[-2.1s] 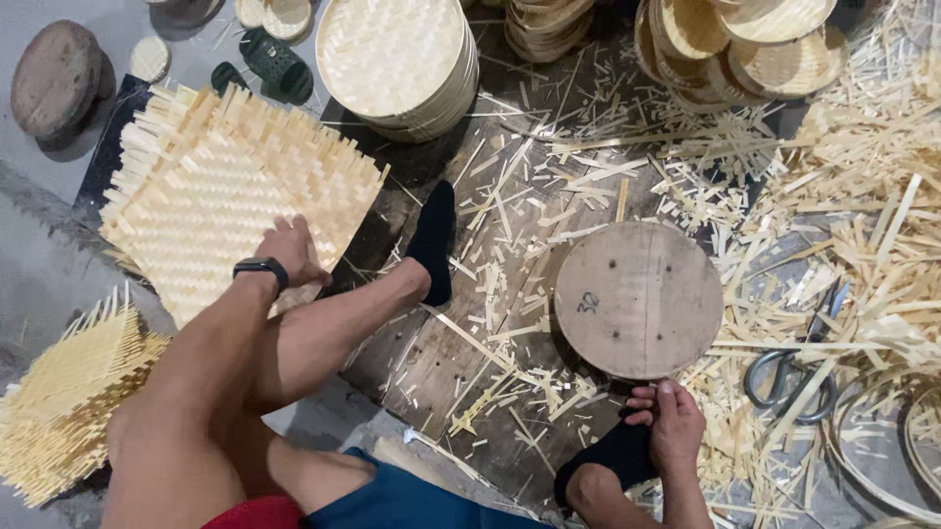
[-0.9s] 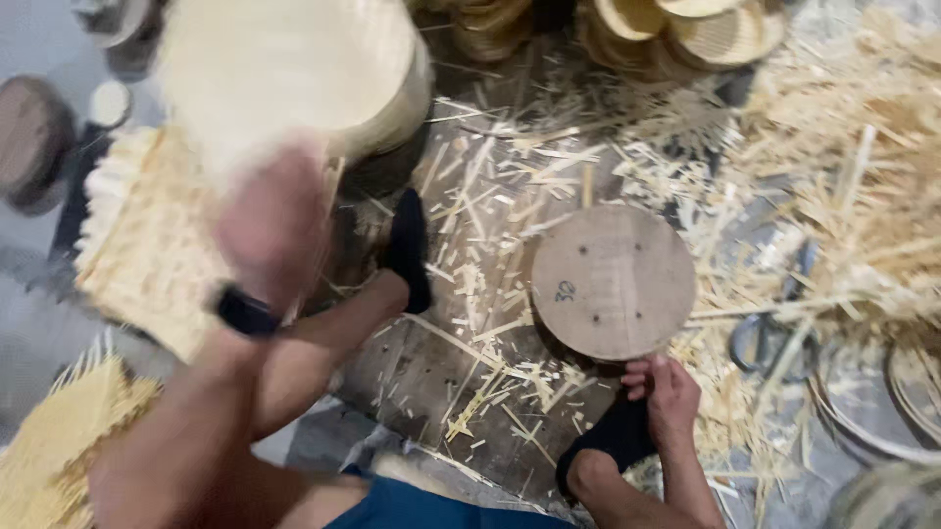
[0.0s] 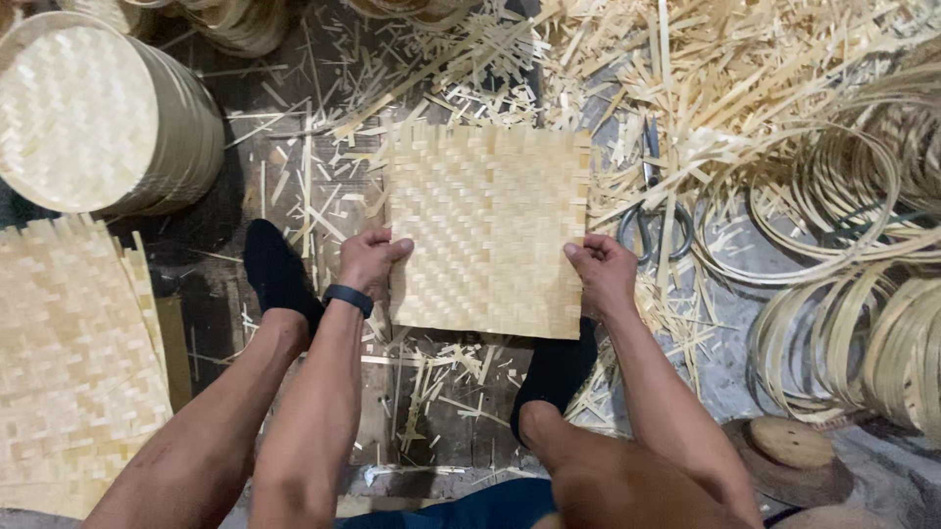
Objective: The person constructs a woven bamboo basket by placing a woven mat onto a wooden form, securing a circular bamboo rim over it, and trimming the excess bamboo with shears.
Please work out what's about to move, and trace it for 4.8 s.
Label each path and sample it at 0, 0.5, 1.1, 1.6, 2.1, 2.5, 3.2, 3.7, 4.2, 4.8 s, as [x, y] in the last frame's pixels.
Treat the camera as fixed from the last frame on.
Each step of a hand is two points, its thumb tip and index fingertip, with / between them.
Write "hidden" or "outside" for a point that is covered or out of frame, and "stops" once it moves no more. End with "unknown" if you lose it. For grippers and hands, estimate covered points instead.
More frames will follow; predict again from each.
woven bamboo mat: [488, 231] [466, 223] stops
circular bamboo rim: hidden hidden hidden hidden [857, 205] [651, 140] [483, 230] [492, 267] [471, 213] [465, 207]
left hand: [409, 244]/[397, 236] [390, 241]/[372, 232] [455, 312]/[455, 317] [448, 310]/[444, 309] [518, 358]/[518, 357] [464, 181]/[498, 174] [355, 196]/[366, 223] [398, 196]/[395, 228] [345, 206]/[366, 226] [350, 204]/[365, 215]
right hand: [569, 248]/[575, 242] [548, 239]/[557, 233] [544, 239]/[554, 233] [722, 271]/[737, 253] [823, 279]/[809, 269] [669, 293]/[650, 280] [607, 145]/[599, 189] [575, 191]/[609, 224] [608, 169]/[573, 196] [568, 204]/[570, 188]

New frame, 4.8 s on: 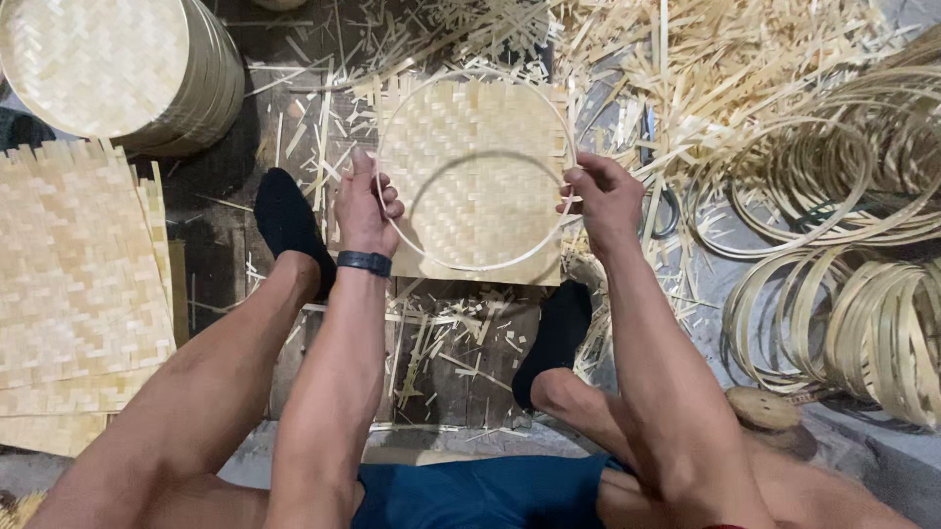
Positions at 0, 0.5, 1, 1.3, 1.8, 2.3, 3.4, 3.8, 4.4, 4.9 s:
woven bamboo mat: [470, 179] [470, 179] [470, 179] [470, 179] [470, 179] [480, 171] [483, 188] [488, 193] [474, 203] [463, 191]
circular bamboo rim: [475, 169] [472, 194] [473, 196] [472, 196] [472, 196] [481, 192] [483, 193] [488, 196] [474, 205] [463, 191]
left hand: [362, 158]/[374, 171] [392, 201]/[383, 189] [394, 200]/[388, 196] [396, 199]/[387, 194] [393, 201]/[384, 196] [469, 109]/[465, 97] [484, 102]/[469, 124] [494, 103]/[487, 120] [430, 124]/[423, 153] [349, 164]/[348, 168]
right hand: [573, 172]/[573, 159] [553, 192]/[560, 179] [552, 192]/[560, 185] [551, 193]/[558, 187] [550, 190]/[558, 184] [432, 275]/[439, 216] [511, 111]/[512, 119] [538, 114]/[534, 143] [530, 117]/[526, 148] [657, 132]/[655, 151]

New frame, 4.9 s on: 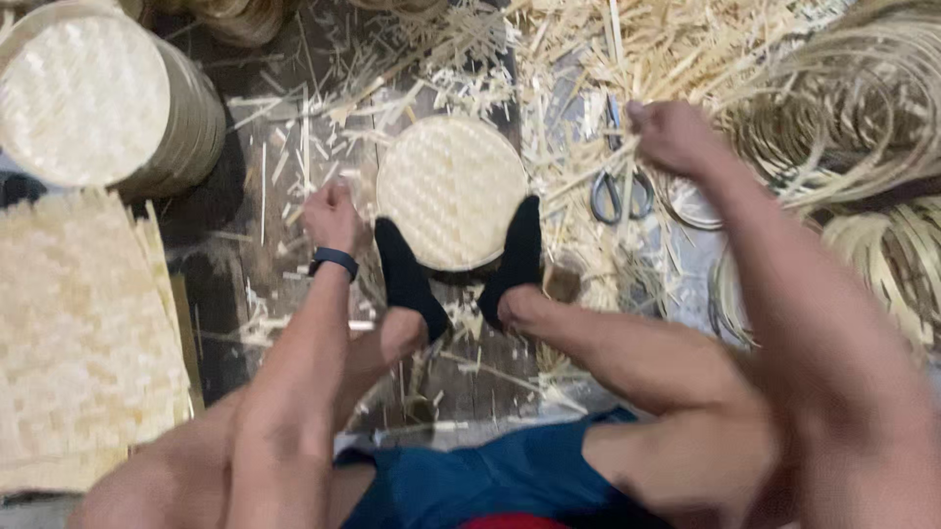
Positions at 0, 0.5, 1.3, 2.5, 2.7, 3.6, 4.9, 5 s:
woven bamboo mat: [451, 193] [466, 209] [479, 209] [464, 209] [469, 215] [472, 227] [460, 235] [463, 233]
round wooden form: hidden hidden [476, 211] [463, 209] [469, 215] [476, 223] [466, 232] [468, 232]
circular bamboo rim: [451, 193] [466, 209] [476, 212] [461, 209] [468, 215] [473, 222] [465, 230] [468, 229]
large metal shears: [619, 173] [619, 173] [619, 173] [609, 258] [557, 219] [548, 199] [542, 196] [537, 195]
left hand: [339, 176]/[339, 180] [388, 196]/[379, 194] [430, 195]/[391, 191] [502, 230]/[431, 174] [509, 231]/[441, 174] [499, 261]/[465, 173] [507, 205]/[439, 186] [510, 210]/[446, 183]
right hand: [631, 116]/[633, 135] [553, 218]/[561, 213] [579, 211]/[573, 216] [592, 274]/[614, 278] [562, 232]/[586, 223] [563, 209]/[586, 200] [562, 206]/[580, 192] [559, 204]/[577, 193]

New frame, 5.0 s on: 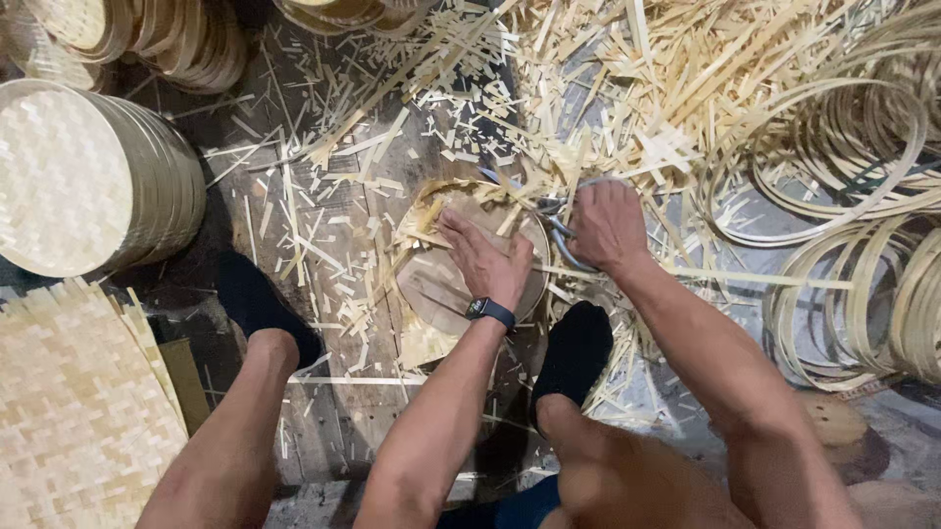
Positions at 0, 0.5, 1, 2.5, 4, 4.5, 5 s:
large metal shears: [550, 210] [556, 204] [561, 209] [574, 190] [577, 211] [567, 201] [556, 202]
left hand: [518, 235]/[443, 213] [522, 266]/[463, 208] [514, 288]/[487, 218] [490, 290]/[521, 258] [526, 264]/[474, 238] [531, 263]/[463, 223] [527, 298]/[483, 225]
right hand: [577, 218]/[597, 203] [577, 217]/[604, 206] [586, 226]/[609, 202] [611, 202]/[630, 192] [614, 213]/[628, 203] [593, 209]/[609, 194] [591, 209]/[603, 198]

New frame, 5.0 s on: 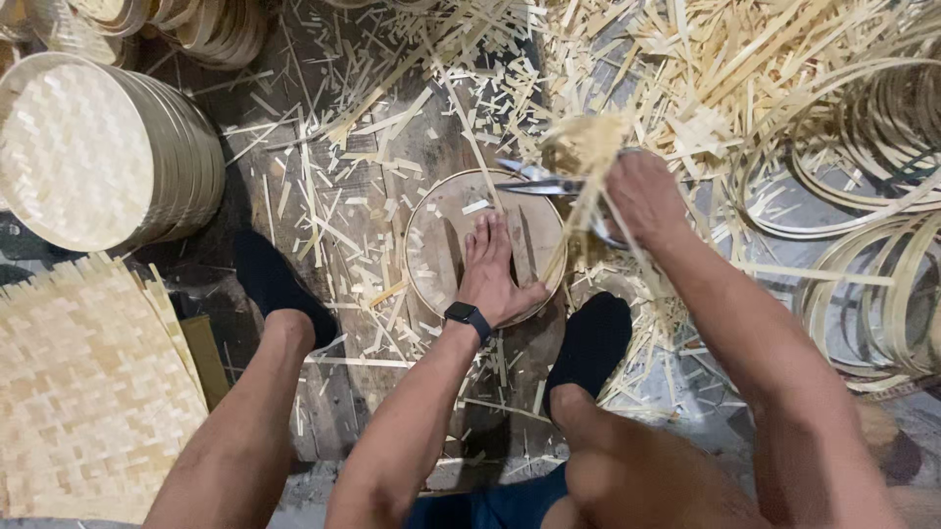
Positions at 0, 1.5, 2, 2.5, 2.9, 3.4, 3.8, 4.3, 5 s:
woven bamboo mat: hidden hidden hidden hidden hidden hidden hidden [503, 214] [558, 202]
round wooden form: [485, 247] [487, 255] [492, 260] [483, 255] [485, 253] [495, 228] [498, 224] [509, 223] [561, 208]
circular bamboo rim: [485, 247] [492, 254] [495, 261] [485, 258] [485, 257] [495, 232] [499, 227] [507, 218] [558, 205]
large metal shears: [576, 190] [644, 146] stops
left hand: [540, 289]/[498, 211] [500, 156]/[490, 154] [509, 182]/[478, 167] [417, 223]/[409, 225] [412, 231]/[404, 231] [447, 283]/[450, 285] [479, 295]/[485, 292] [446, 289]/[438, 242] [542, 229]/[531, 196]
right hand: [611, 198]/[626, 187] [633, 201]/[649, 189] [560, 239]/[568, 237] [556, 264]/[560, 261] [557, 258]/[558, 263] [556, 267]/[555, 274] [561, 263]/[556, 269] [514, 256]/[523, 241] [545, 248]/[538, 238]

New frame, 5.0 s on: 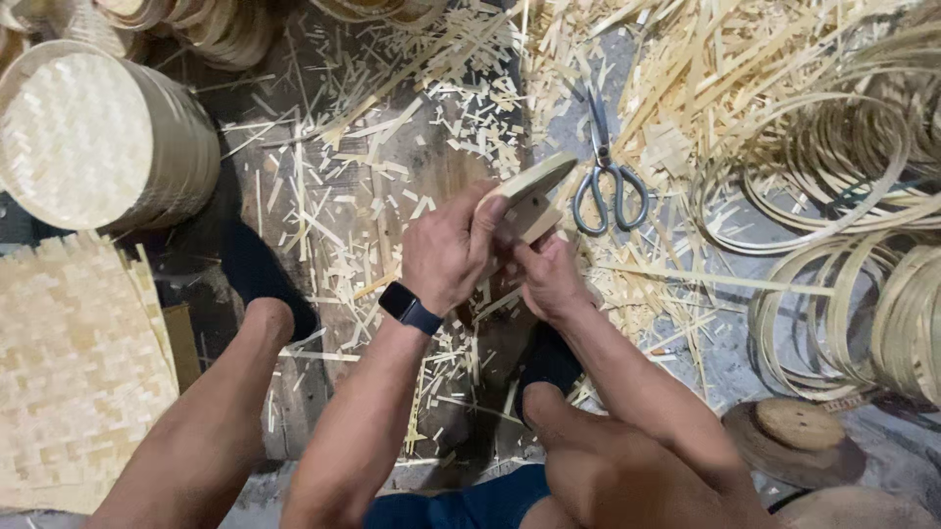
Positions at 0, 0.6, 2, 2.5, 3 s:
woven bamboo mat: [518, 188] [376, 181] [480, 237] [477, 201] [11, 133]
round wooden form: [526, 206] [552, 275] [501, 222] [488, 201] [488, 201]
circular bamboo rim: [518, 191] [376, 181] [480, 237] [477, 201] [11, 133]
left hand: [496, 196]/[492, 178] [281, 137]/[294, 145] [450, 162]/[448, 151] [448, 302]/[458, 269] [124, 206]/[122, 182]
right hand: [509, 235]/[505, 229] [588, 286]/[563, 261] [556, 265]/[552, 261] [545, 297]/[541, 292] [546, 280]/[544, 275]

